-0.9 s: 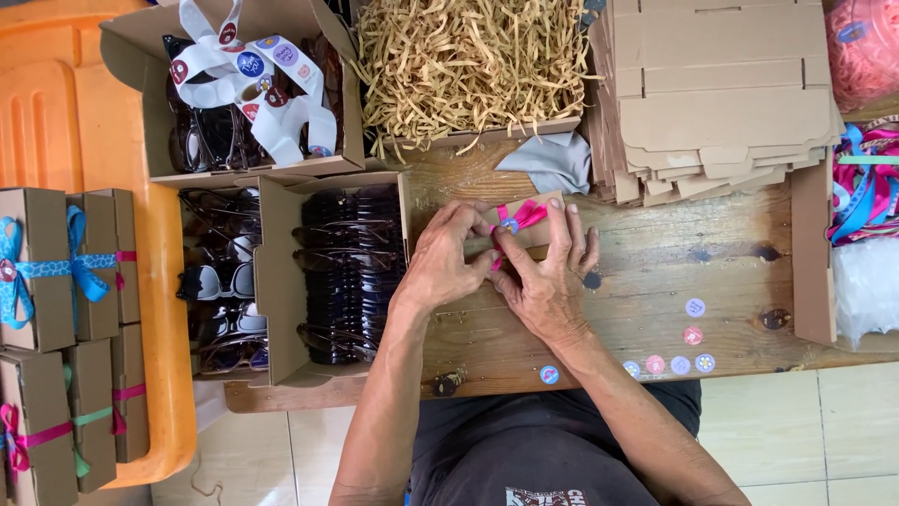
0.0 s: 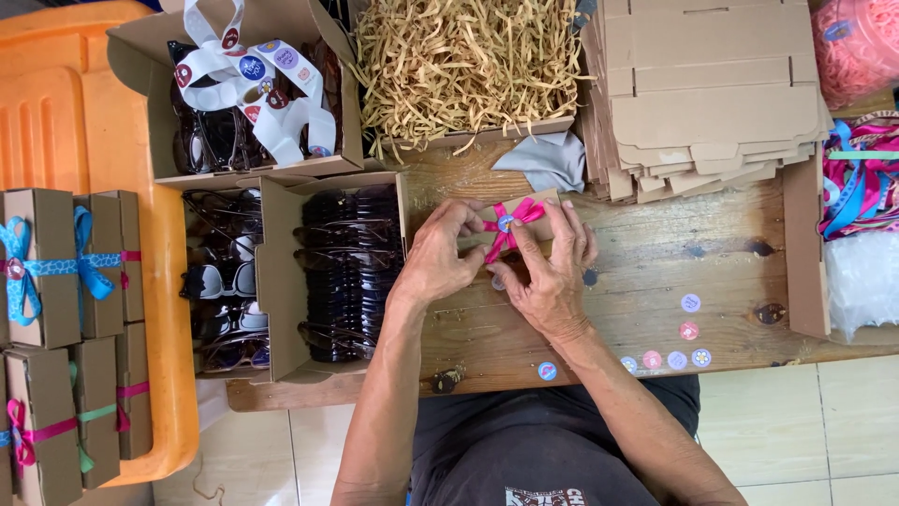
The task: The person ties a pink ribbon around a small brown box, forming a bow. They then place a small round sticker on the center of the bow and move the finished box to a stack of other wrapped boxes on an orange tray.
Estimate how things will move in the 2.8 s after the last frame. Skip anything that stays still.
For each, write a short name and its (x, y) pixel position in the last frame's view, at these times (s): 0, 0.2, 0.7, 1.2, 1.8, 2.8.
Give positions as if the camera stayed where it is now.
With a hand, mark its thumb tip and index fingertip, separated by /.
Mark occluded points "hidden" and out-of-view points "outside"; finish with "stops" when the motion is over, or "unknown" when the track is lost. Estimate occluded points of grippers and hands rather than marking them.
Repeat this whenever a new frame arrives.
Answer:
small brown box with pink ribbon bow and round sticker: (511, 225) (512, 227) (511, 226) (508, 246) (242, 271) outside
left hand: (485, 253)/(479, 233) (480, 245)/(477, 222) (458, 226)/(452, 213) (475, 302)/(453, 244) (267, 335)/(189, 299) outside
right hand: (483, 263)/(511, 221) (500, 255)/(535, 211) (546, 233)/(566, 211) (568, 239)/(573, 222) (309, 251)/(296, 206) outside

